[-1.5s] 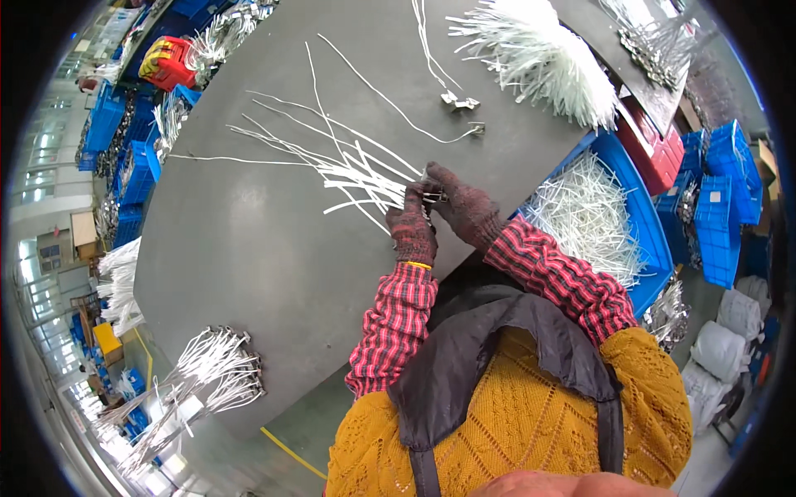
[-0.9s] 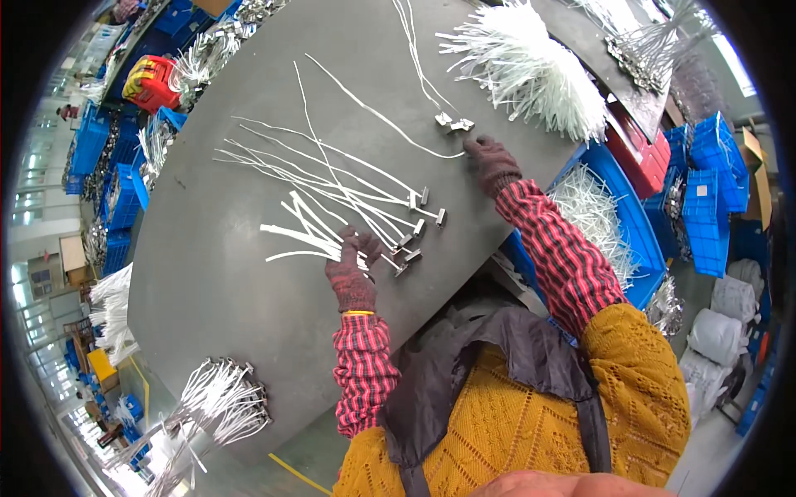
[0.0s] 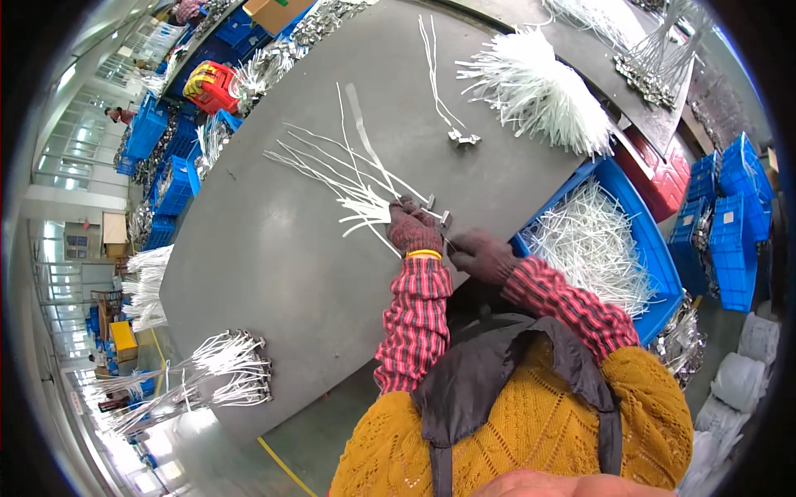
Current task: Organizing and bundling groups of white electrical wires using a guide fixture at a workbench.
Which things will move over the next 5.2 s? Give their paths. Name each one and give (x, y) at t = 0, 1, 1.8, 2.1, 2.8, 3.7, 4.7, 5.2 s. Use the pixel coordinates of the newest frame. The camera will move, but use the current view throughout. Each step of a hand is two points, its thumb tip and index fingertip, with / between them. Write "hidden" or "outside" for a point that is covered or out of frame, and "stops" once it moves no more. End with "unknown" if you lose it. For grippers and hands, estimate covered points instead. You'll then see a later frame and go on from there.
white wire with metal end block: (377, 164) (488, 237) hidden hidden hidden hidden hidden hidden
white wire with metal end block: (432, 77) (432, 77) (433, 73) (416, 111) (502, 250) (322, 170) hidden hidden
white wire with metal end block: hidden hidden hidden hidden (419, 89) (419, 89) (436, 118) (405, 111)
white wire with metal end block: hidden hidden hidden hidden (422, 86) (422, 86) (437, 119) (430, 112)
handful of short white sleeves: (368, 211) (397, 207) (347, 209) (353, 209) (364, 191) (387, 201) (417, 172) (405, 164)
left hand: (396, 201)/(403, 204) (429, 198)/(440, 198) (386, 223)/(393, 227) (390, 209)/(404, 211) (394, 180)/(408, 177) (426, 212)/(434, 217) (456, 191)/(465, 194) (440, 175)/(454, 179)
right hand: (460, 256)/(457, 251) (551, 293)/(549, 275) (476, 147)/(477, 118) (475, 185)/(467, 175) (609, 336)/(607, 330) (435, 216)/(438, 193) (483, 215)/(477, 204) (481, 239)/(471, 225)

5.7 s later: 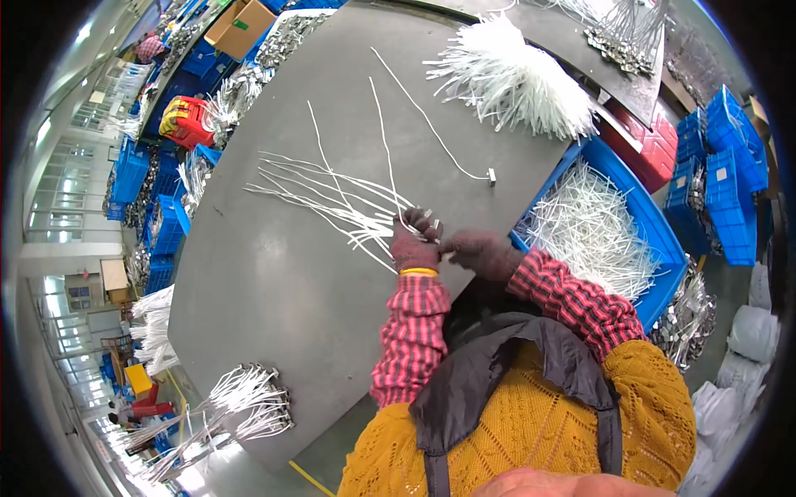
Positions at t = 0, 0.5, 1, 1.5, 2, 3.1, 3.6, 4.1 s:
white wire with metal end block: (387, 155) (495, 249) (505, 250) (319, 188) hidden hidden hidden hidden
white wire with metal end block: (425, 118) (425, 118) (425, 118) (425, 118) (433, 117) (512, 252) (378, 179) (337, 211)
handful of short white sleeves: (373, 230) (355, 224) (341, 223) (388, 229) (333, 231) (369, 222) (431, 214) (373, 228)
left hand: (404, 214)/(410, 213) (382, 204)/(395, 199) (378, 200)/(389, 195) (424, 219)/(438, 220) (362, 236)/(369, 235) (394, 199)/(412, 190) (470, 226)/(487, 227) (410, 231)/(425, 231)
right hand: (455, 263)/(441, 253) (614, 300)/(611, 298) (636, 306)/(635, 301) (456, 232)/(459, 213) (495, 192)/(484, 173) (636, 323)/(634, 320) (525, 265)/(521, 249) (451, 260)/(450, 232)

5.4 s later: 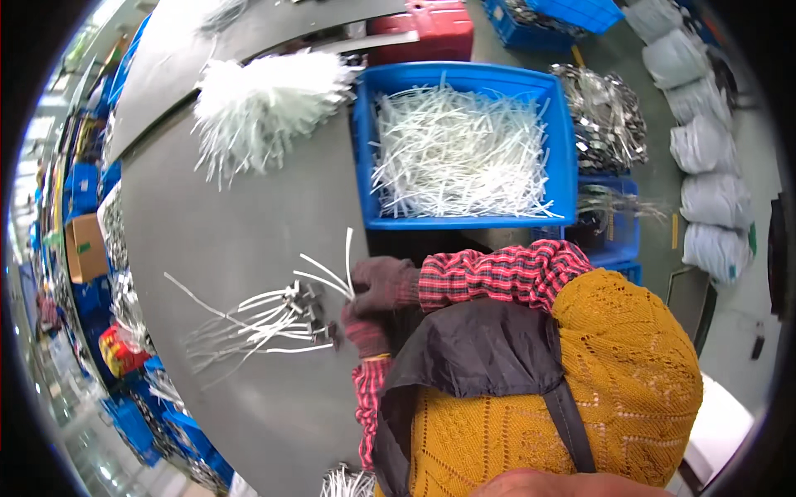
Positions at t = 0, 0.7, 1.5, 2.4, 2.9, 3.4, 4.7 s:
loose bunch of sleeved wires: (259, 323) (259, 323) (242, 345) (269, 347) (285, 302) (313, 208) (498, 138)
blue crate of white sleeves: (464, 149) (464, 149) (464, 149) (464, 149) (464, 149) (464, 149) (491, 157)
left hand: (369, 296)/(365, 298) (401, 300)/(400, 295) (355, 415)/(358, 408) (324, 358)/(325, 352) (331, 316)/(329, 311) (379, 239)/(386, 238) (341, 181)/(343, 165)
right hand: (361, 302)/(353, 281) (458, 162)/(454, 136) (288, 335)/(257, 308) (319, 329)/(311, 317) (352, 261)/(356, 255) (392, 255)/(382, 234) (561, 189)/(579, 181)

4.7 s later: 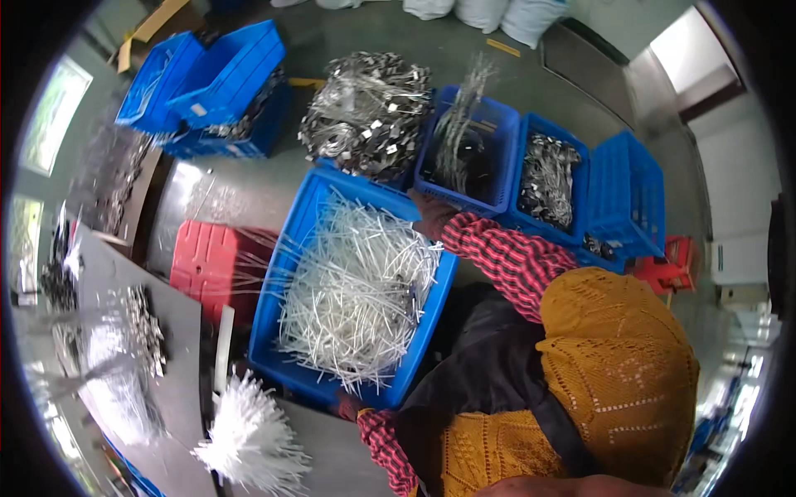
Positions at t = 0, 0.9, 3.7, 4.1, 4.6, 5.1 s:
loose bunch of sleeved wires: (338, 283) (507, 184) hidden hidden hidden hidden
blue crate of white sleeves: (354, 288) (519, 196) hidden hidden hidden hidden
tied bundles of sleeved wires: (594, 478) (594, 478) (594, 478) (594, 478) (594, 478) (625, 475)
left hand: (339, 414)/(325, 408) (417, 283)/(399, 283) (601, 433)/(595, 431) (650, 422)/(645, 422) (670, 365)/(667, 365) (667, 354)/(664, 355)
right hand: (404, 231)/(400, 208) (575, 201)/(573, 195) (470, 282)/(452, 270) (632, 457)/(617, 490) outside (682, 464)/(681, 468)

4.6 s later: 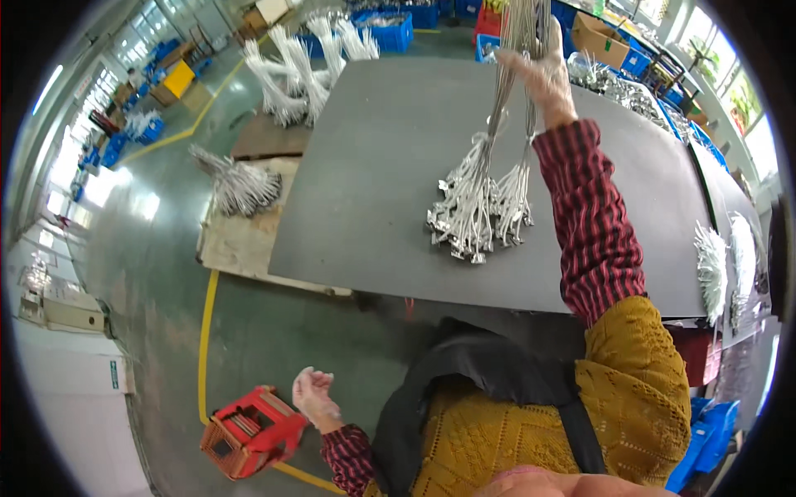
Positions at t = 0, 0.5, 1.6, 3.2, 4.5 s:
tied bundles of sleeved wires: (491, 162) (440, 163) (294, 245) hidden hidden
left hand: (306, 372)/(311, 370) (290, 374)/(294, 372) (287, 452)/(293, 451) unknown
right hand: (496, 53)/(529, 17) (345, 86)/(348, 77) (256, 218)/(261, 217) (423, 485)/(420, 485) (575, 496)/(571, 496)

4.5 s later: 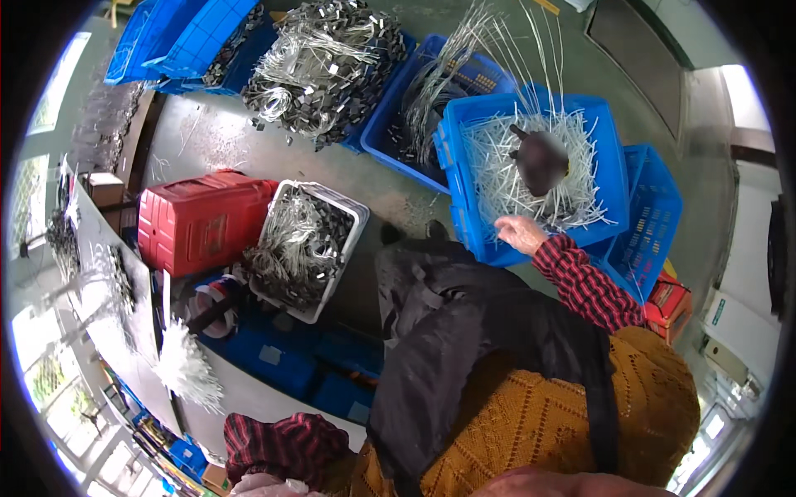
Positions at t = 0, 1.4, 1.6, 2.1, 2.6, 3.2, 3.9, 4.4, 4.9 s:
dark red work glove with yellow cuff: hidden (474, 121) (443, 132) (445, 118) (333, 163) (369, 183) (439, 181) (366, 211) (352, 227)
dark red work glove with yellow cuff: hidden hidden hidden (443, 113) (318, 158) (320, 179) (326, 195) (359, 212) (340, 233)
left hand: outside (389, 223)/(387, 209) (379, 230)/(375, 218) (376, 223)/(372, 214) (303, 165)/(319, 152) (305, 194)/(312, 172) (314, 207)/(320, 181) (350, 231)/(371, 225) (338, 240)/(349, 235)
right hand: (499, 236)/(497, 227) (451, 150)/(454, 154) (434, 155)/(435, 158) (432, 128)/(438, 128) (347, 152)/(351, 143) (412, 175)/(396, 170) (445, 174)/(441, 135) (376, 257)/(363, 231) (557, 189)/(558, 175)

